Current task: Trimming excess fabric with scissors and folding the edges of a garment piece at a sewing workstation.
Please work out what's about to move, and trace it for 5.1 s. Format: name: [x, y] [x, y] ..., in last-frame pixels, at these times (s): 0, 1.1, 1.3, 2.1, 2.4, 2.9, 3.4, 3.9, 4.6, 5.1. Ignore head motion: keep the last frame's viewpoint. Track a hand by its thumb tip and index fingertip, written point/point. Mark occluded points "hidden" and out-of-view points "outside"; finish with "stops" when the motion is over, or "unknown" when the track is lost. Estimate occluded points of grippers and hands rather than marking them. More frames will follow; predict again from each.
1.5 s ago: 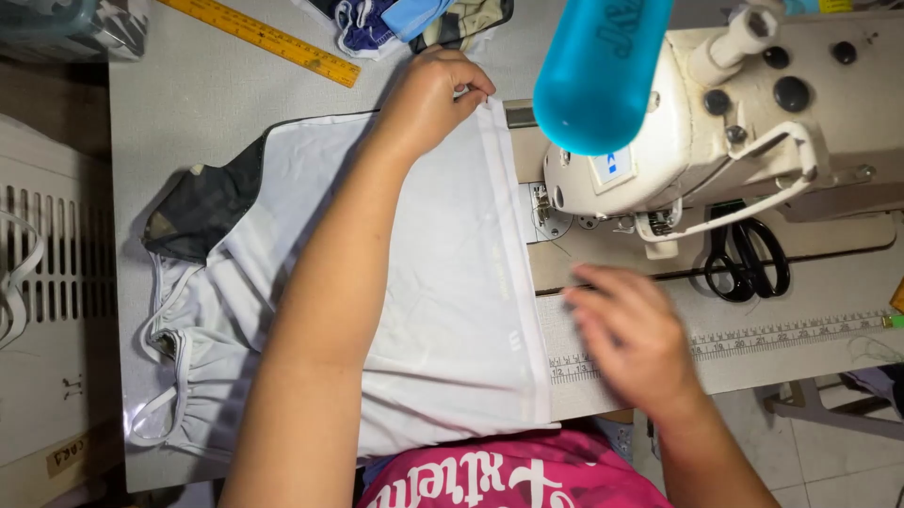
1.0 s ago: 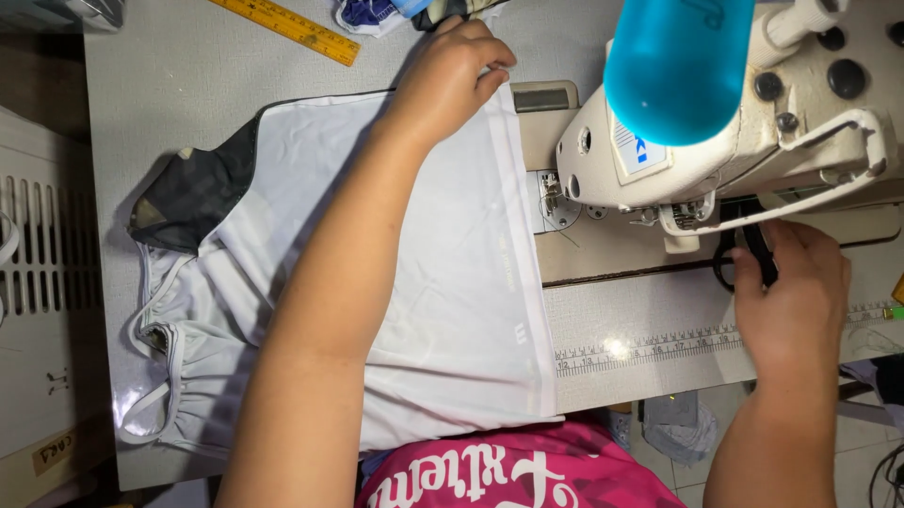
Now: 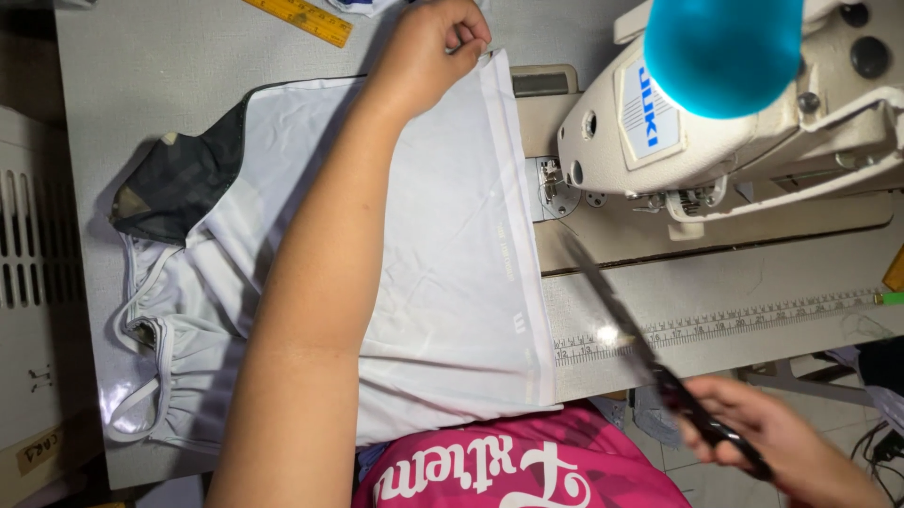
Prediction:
black tailor's scissors: [657, 371] [515, 179] [511, 172] [728, 323] [768, 226] [757, 202] stops
dark printed garment piece with white reverse: [370, 257] [374, 267] [373, 265] [372, 261] [372, 261] [372, 261] [363, 296] [453, 381] [420, 295] [426, 300]
left hand: [478, 46]/[488, 45] [483, 40]/[485, 40] [483, 41]/[485, 42] outside [468, 20]/outside [455, 501]/[467, 463] [327, 499]/[337, 485] [306, 479]/[307, 366] [532, 259]/[531, 236] [617, 264]/[613, 258]
right hand: [724, 449]/[666, 406] [573, 218]/[513, 235] [569, 209]/[509, 225] [758, 405]/[752, 373] [758, 282]/[789, 250] [764, 253]/[786, 221] [580, 458]/[573, 456] [812, 365]/[811, 350] [598, 285]/[617, 271] [679, 295]/[684, 259]

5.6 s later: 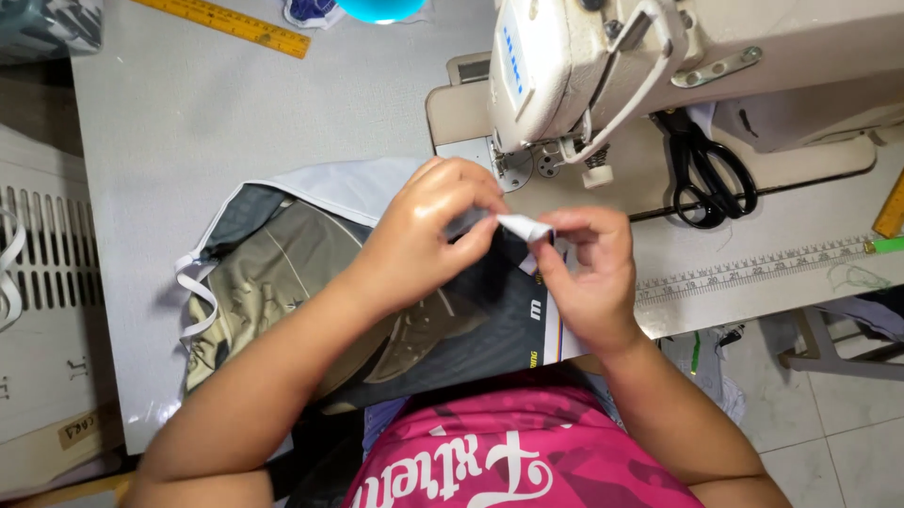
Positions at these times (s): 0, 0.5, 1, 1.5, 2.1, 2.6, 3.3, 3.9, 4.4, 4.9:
black tailor's scissors: [692, 152] [692, 152] [686, 156] [690, 156] [635, 387] [583, 389] [562, 371] [571, 368] [733, 254] [707, 191]
dark printed garment piece with white reverse: [379, 282] [360, 282] [360, 297] [355, 293] [353, 297] [352, 300] [352, 300] [353, 301] [358, 293] [358, 295]
left hand: [503, 216]/[504, 209] [426, 335]/[428, 331] [460, 328]/[458, 327] [478, 305]/[471, 305] [480, 281]/[493, 282] [494, 291]/[477, 255] [497, 296]/[476, 258] [501, 296]/[479, 260] [402, 336]/[438, 345] [514, 277]/[512, 277]
right hand: [534, 243]/[563, 220] [461, 330]/[460, 326] [688, 208]/[700, 173] [717, 226]/[734, 204] [636, 470]/[630, 432] [632, 492]/[603, 424] [602, 470]/[590, 419] [585, 456]/[596, 421] [705, 342]/[766, 321] [680, 256]/[751, 235]

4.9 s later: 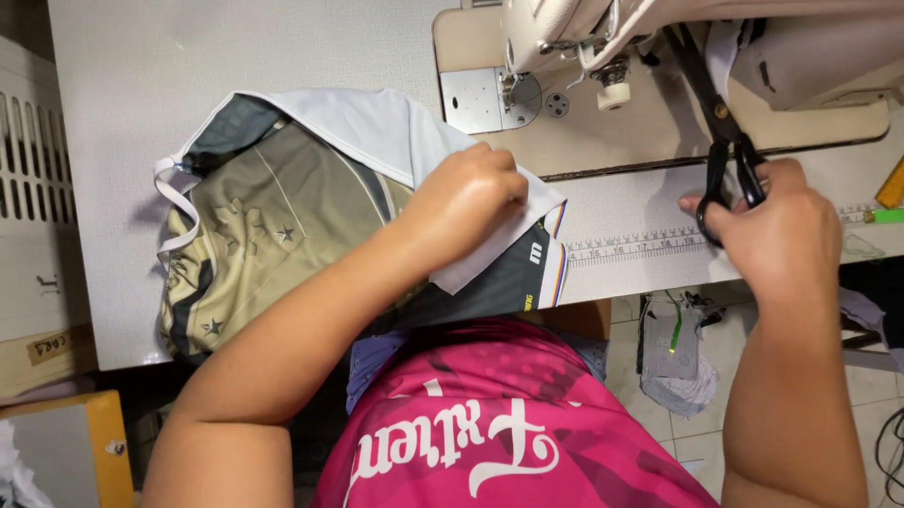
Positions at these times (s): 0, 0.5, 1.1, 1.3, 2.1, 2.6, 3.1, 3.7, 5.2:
black tailor's scissors: [723, 124] [729, 84] [743, 82] [743, 82] [731, 87] [774, 223] [739, 280] [714, 310] [606, 362]
dark printed garment piece with white reverse: [350, 226] [356, 220] [361, 169] [348, 162] [322, 134] [321, 153] [329, 157] [319, 154] [372, 168]
left hand: [516, 206]/[513, 206] [396, 96]/[408, 44] [371, 42]/outside [402, 62]/outside [467, 273]/[466, 252] [518, 240]/[504, 257] [527, 272]/[529, 260] [515, 279]/[519, 263] [516, 269]/[525, 268]
right hand: [686, 198]/[759, 181] [723, 160]/[778, 105] [566, 348]/[549, 321] [676, 295]/[659, 268] [724, 171]/[765, 128] [781, 318]/[770, 281] [784, 386]/[705, 322] [793, 367]/[707, 360] [644, 440]/[582, 396]

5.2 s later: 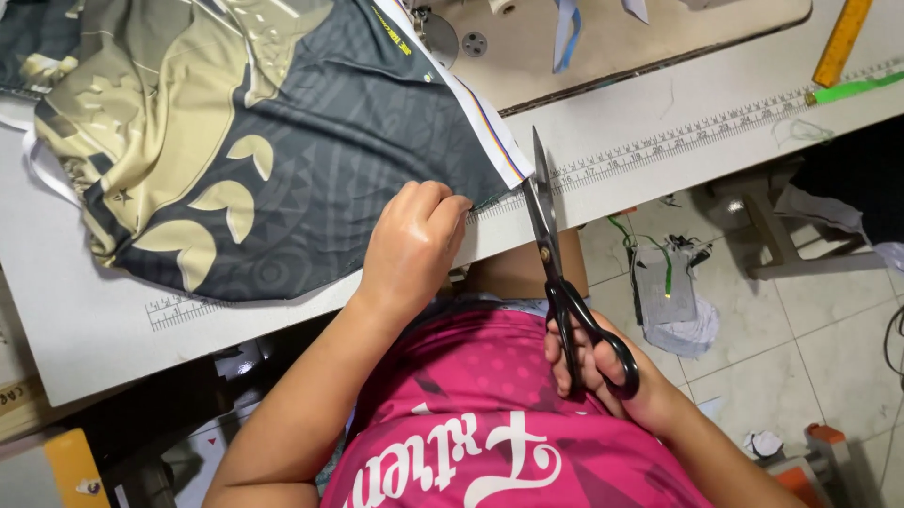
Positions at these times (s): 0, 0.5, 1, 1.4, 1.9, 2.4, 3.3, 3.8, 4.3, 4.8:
black tailor's scissors: [552, 275] [538, 264] [538, 268] [631, 164] outside outside stops
dark printed garment piece with white reverse: [275, 127] [276, 138] [273, 140] [266, 142] [223, 112] [241, 122] [295, 131] [255, 113] [247, 166] [223, 169]
left hand: [453, 209]/[460, 205] [460, 213]/[464, 215] [454, 210]/[457, 213] [440, 234]/[444, 234] [381, 254]/[390, 230] outside outside outside [174, 94]/[133, 74] [101, 119]/[106, 111]
right hand: [605, 346]/[548, 326] [569, 325]/[532, 316] [559, 332]/[535, 330] [617, 250]/[648, 222] [625, 53]/outside [469, 249]/[466, 233] [527, 158]/[534, 129] [291, 64]/outside [269, 76]/[250, 25] [240, 131]/[213, 90]

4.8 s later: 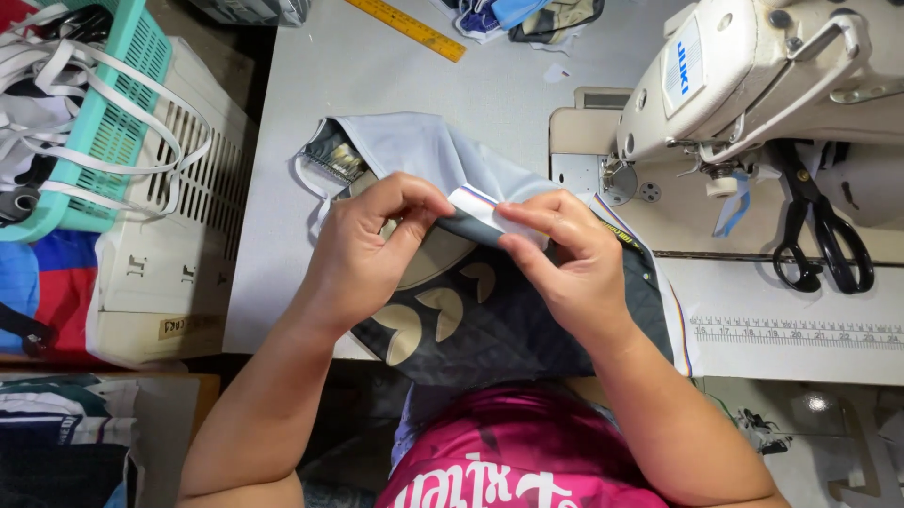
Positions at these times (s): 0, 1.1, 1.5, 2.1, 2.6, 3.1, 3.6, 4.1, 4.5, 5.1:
left hand: [436, 208]/[448, 208] [441, 242]/[438, 232] [461, 253]/[455, 219] [490, 232]/[485, 232] [503, 228]/[498, 228] [518, 224]/[514, 228] [523, 227]/[532, 197] [510, 197]/[512, 199] [502, 183]/[500, 181] [478, 112]/[483, 105]
right hand: [501, 236]/[501, 208] [493, 245]/[481, 228] [463, 275]/[483, 238] [494, 247]/[514, 222] [515, 232]/[516, 237] [522, 231]/[530, 219] [529, 225]/[533, 209] [512, 238]/[526, 210] [522, 229]/[527, 223] [544, 259]/[543, 250]

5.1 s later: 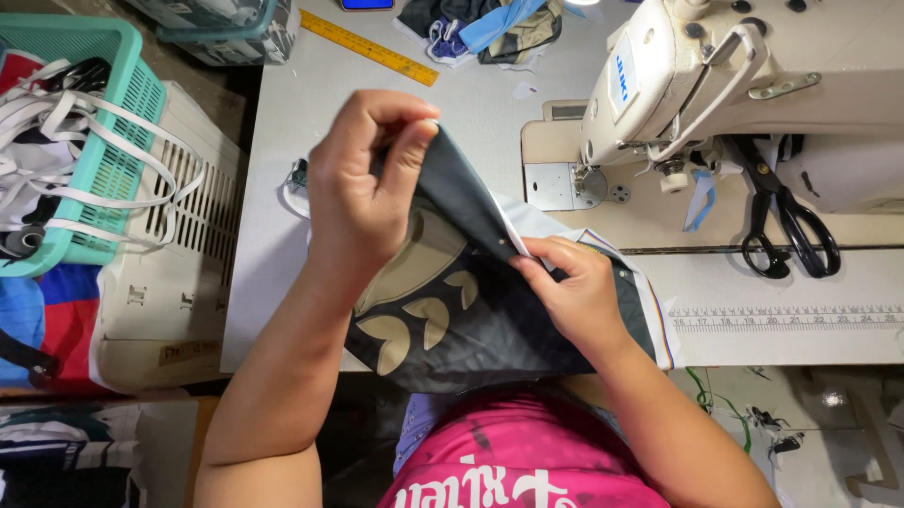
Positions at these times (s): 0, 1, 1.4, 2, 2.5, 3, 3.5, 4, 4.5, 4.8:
dark printed garment piece with white reverse: [459, 271] [465, 258] [467, 251] [451, 254] [456, 259] [459, 260] [468, 259] [464, 259] [477, 261] [483, 270]
left hand: [423, 126]/[429, 119] [503, 113]/[506, 114] [490, 110]/[491, 98] [466, 126]/[485, 124] [461, 122]/[472, 99] [460, 118]/[466, 106] [463, 110]/[460, 100] [478, 116]/[472, 110] [518, 114]/[504, 117] [537, 130]/[525, 130]
right hand: [516, 259]/[514, 251] [552, 279]/[566, 259] [575, 278]/[596, 227] [592, 322]/[578, 307] [598, 325]/[607, 304] [634, 301]/[628, 314] [630, 304]/[617, 298] [613, 326]/[619, 325] [621, 339]/[615, 352] [611, 358]/[616, 321]

